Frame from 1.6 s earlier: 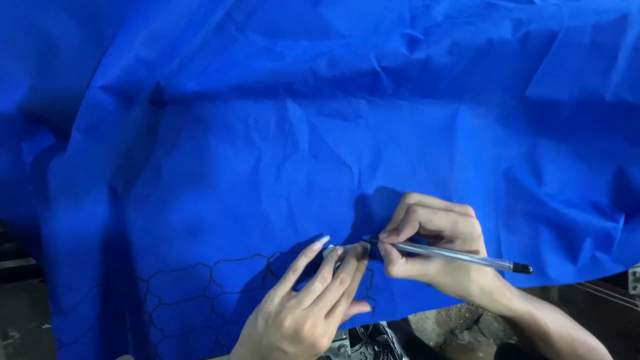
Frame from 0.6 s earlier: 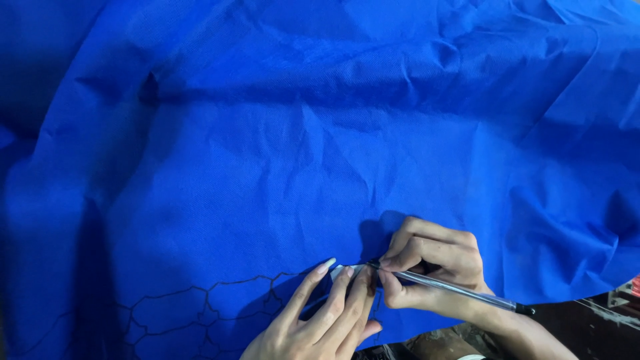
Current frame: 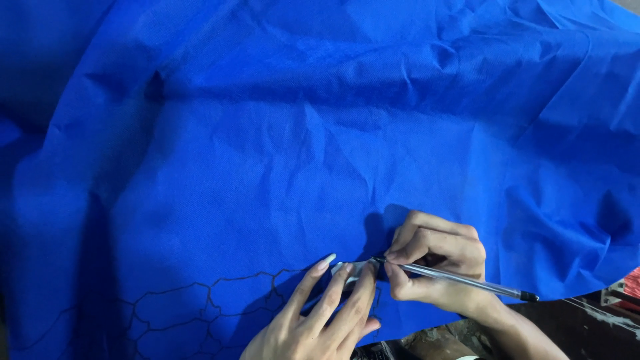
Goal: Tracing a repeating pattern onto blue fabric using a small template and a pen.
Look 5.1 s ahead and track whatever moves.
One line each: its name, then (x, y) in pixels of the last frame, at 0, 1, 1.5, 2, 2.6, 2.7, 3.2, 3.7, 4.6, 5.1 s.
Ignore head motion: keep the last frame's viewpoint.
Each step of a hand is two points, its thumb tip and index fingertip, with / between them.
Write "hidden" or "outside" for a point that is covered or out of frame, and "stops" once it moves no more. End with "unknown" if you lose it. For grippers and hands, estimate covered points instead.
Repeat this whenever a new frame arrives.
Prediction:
clear ballpoint pen with black ends: (455, 279) (453, 285) (454, 287) (456, 288) (468, 275) (464, 278) (444, 280) (443, 282) (443, 286) (439, 284)
right hand: (382, 258)/(401, 266) (376, 262)/(393, 270) (377, 258)/(395, 268) (379, 257)/(398, 268) (391, 251)/(414, 261) (386, 254)/(409, 262) (368, 268)/(385, 268) (365, 267)/(383, 268) (365, 268)/(382, 272) (365, 265)/(379, 271)

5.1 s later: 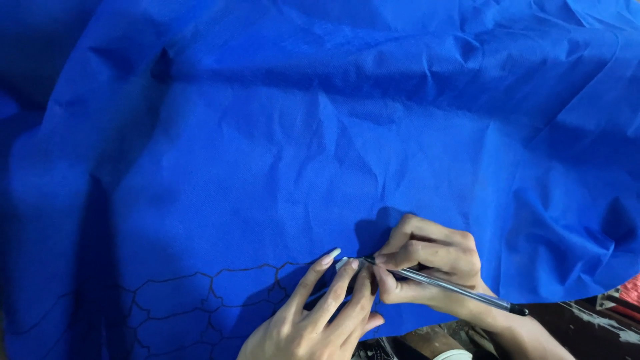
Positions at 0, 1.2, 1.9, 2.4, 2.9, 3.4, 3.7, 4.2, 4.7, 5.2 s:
right hand: (371, 262)/(385, 269) (376, 262)/(395, 271) (373, 261)/(391, 264) (366, 267)/(383, 269) (365, 263)/(382, 269) (365, 263)/(382, 269) (364, 263)/(380, 269) (397, 256)/(393, 245) (380, 271)/(383, 262) (380, 269)/(384, 260)

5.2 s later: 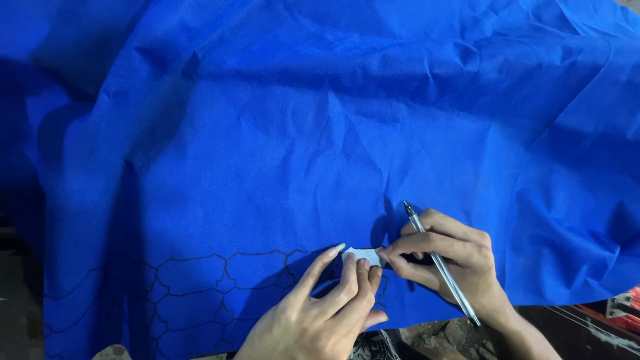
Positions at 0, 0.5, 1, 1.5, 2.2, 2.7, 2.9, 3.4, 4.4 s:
clear ballpoint pen with black ends: (441, 265) (465, 265) (437, 265) (435, 269) (437, 267) (438, 267) (446, 272) (432, 266) (430, 269)
right hand: (385, 258)/(389, 249) (442, 241)/(388, 236) (367, 254)/(379, 256) (363, 257)/(379, 259) (366, 254)/(385, 258) (366, 253)/(384, 257) (368, 252)/(389, 261) (364, 255)/(376, 254) (363, 254)/(379, 257)

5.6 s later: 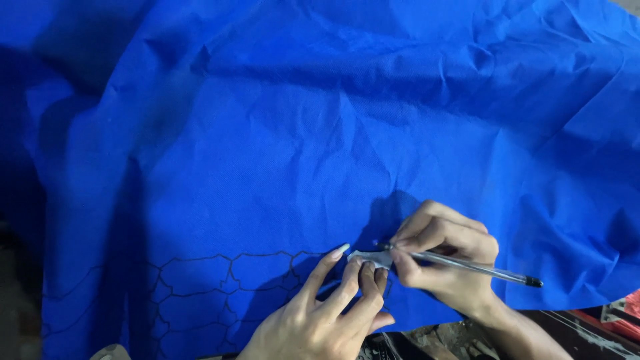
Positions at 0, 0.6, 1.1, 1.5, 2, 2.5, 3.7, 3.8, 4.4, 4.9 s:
clear ballpoint pen with black ends: (460, 264) (437, 272) (428, 267) (430, 270) (432, 272) (435, 274) stops
left hand: (400, 309)/(380, 268) (397, 311)/(374, 267) (396, 310)/(368, 263) (395, 311)/(371, 261) (397, 312)/(369, 262) (394, 312)/(371, 261) stops
right hand: (389, 246)/(406, 255) (365, 260)/(379, 261) (360, 259)/(372, 258) (361, 261)/(374, 259) (359, 261)/(374, 261) (361, 258)/(378, 261) (363, 255)/(381, 260) stops

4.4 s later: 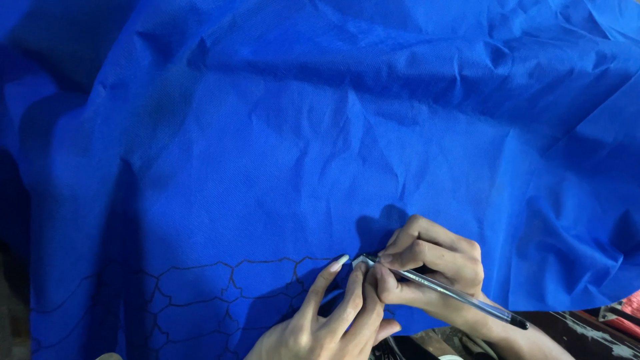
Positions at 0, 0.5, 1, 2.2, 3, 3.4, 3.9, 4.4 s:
clear ballpoint pen with black ends: (447, 291) (447, 289) (508, 284) (467, 309) (464, 305) (466, 307) (493, 337) (450, 315)
small pale template: (371, 267) (371, 267) (378, 272) (389, 284) (379, 280) stops
left hand: (404, 324)/(379, 272) (404, 323)/(381, 271) (404, 323)/(386, 285) (372, 307)/(395, 303) (351, 289)/(373, 286) (342, 285)/(370, 281) (348, 283)/(369, 278) (356, 285)/(366, 280)
right hand: (372, 260)/(389, 267) (373, 261)/(389, 268) (447, 245)/(450, 255) (404, 281)/(408, 274) (397, 280)/(403, 270) (397, 281)/(402, 274) (454, 305)/(430, 320) (376, 289)/(385, 299)

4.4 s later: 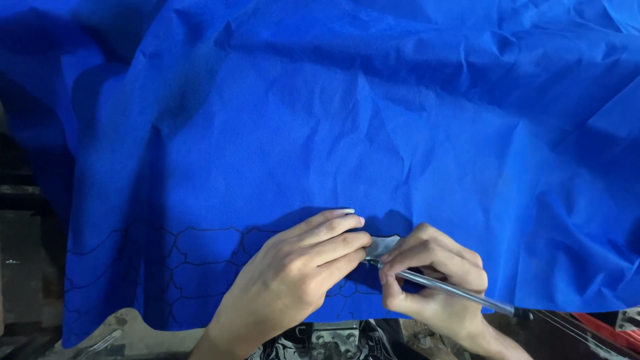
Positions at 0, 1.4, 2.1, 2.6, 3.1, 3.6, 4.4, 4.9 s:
clear ballpoint pen with black ends: (450, 288) (441, 288) (442, 291) (442, 291) (444, 289) (443, 289) (444, 291) (466, 286)
left hand: (359, 253)/(369, 250) (345, 249)/(365, 249) (348, 244)/(369, 248) (344, 245)/(367, 252) stops
right hand: (379, 263)/(387, 271) (371, 262)/(388, 271) (374, 262)/(390, 273) (372, 264)/(390, 273) (374, 264)/(391, 271) (371, 267)/(390, 275) (373, 267)/(390, 276) (394, 263)/(405, 269)

